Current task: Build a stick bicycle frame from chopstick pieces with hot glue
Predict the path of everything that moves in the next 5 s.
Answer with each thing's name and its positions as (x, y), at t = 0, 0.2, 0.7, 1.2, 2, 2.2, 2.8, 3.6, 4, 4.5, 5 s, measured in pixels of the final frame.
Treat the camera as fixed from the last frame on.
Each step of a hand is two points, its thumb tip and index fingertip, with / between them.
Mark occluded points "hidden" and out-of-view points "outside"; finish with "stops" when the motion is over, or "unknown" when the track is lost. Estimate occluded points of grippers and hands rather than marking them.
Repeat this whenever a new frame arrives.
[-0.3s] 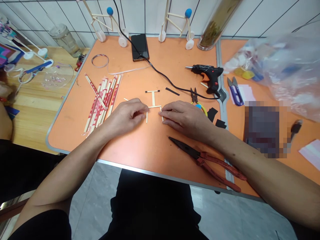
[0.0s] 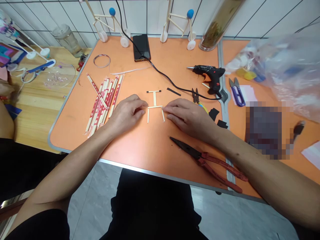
left hand: (141, 110)/(147, 109) (142, 111)/(148, 110) (143, 110)/(149, 109) (143, 110)/(149, 109) (144, 106)/(153, 106) (143, 107)/(159, 106) (141, 114)/(161, 108) (142, 114)/(161, 109) (143, 114)/(161, 109) (143, 113)/(161, 110) (145, 114)/(162, 117)
right hand: (168, 114)/(161, 114) (170, 110)/(160, 108) (170, 110)/(159, 110) (169, 110)/(159, 110) (169, 110)/(159, 110) (169, 110)/(160, 111) (177, 115)/(163, 117) (175, 116)/(164, 117) stops

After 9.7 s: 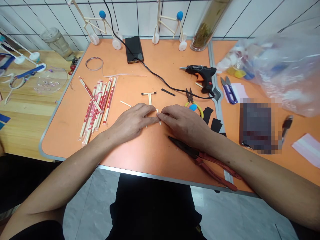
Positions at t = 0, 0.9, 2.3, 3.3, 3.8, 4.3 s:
right hand: (166, 119)/(160, 120) (167, 119)/(163, 122) (172, 116)/(158, 117) (174, 116)/(160, 115) (174, 115)/(160, 116) (177, 107)/(166, 106)

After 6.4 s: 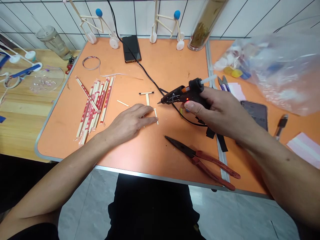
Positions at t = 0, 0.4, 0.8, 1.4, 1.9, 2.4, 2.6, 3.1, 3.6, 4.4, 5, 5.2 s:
black hot glue gun: (186, 94) (184, 97) (183, 100) (180, 102) stops
right hand: (182, 102)/(188, 106) (179, 106)/(188, 110) (177, 109)/(191, 114) (175, 110)/(188, 114) (175, 110)/(186, 114) stops

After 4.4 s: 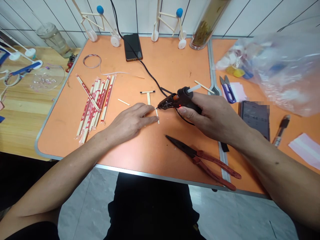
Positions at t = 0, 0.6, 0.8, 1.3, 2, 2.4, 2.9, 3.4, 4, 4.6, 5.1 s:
black hot glue gun: (182, 100) (182, 100) (182, 100) (182, 100) (183, 99) (182, 100) (183, 100) (183, 99) (182, 101) (190, 91) (206, 69)
right hand: (177, 109)/(184, 112) (177, 109)/(185, 112) (178, 108)/(185, 112) (178, 108)/(185, 112) (178, 108)/(189, 112) (180, 108)/(187, 111) (180, 108)/(188, 111) (181, 108)/(187, 112) (179, 109)/(188, 113) (187, 99)/(196, 104) (200, 73)/(206, 78)

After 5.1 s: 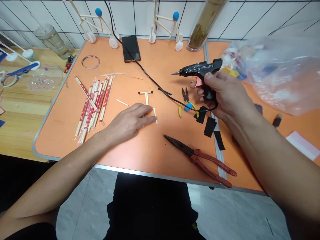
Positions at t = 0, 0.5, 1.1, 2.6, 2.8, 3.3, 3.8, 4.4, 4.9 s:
black hot glue gun: (202, 71) (193, 74) (185, 78) stops
left hand: (141, 119)/(156, 119) (139, 119)/(156, 119) (141, 119)/(156, 119) (140, 119)/(156, 119) (141, 119)/(157, 119) (140, 119)/(157, 118) (140, 119)/(158, 116) (135, 116)/(153, 111) (135, 106)/(138, 107)
right hand: (195, 74)/(202, 79) (183, 79)/(190, 82) (186, 87)/(194, 81) (159, 121)/(162, 124) (160, 121)/(162, 124) (159, 121)/(163, 123) (159, 121)/(163, 124) (160, 122)/(163, 124) (158, 119)/(165, 122)

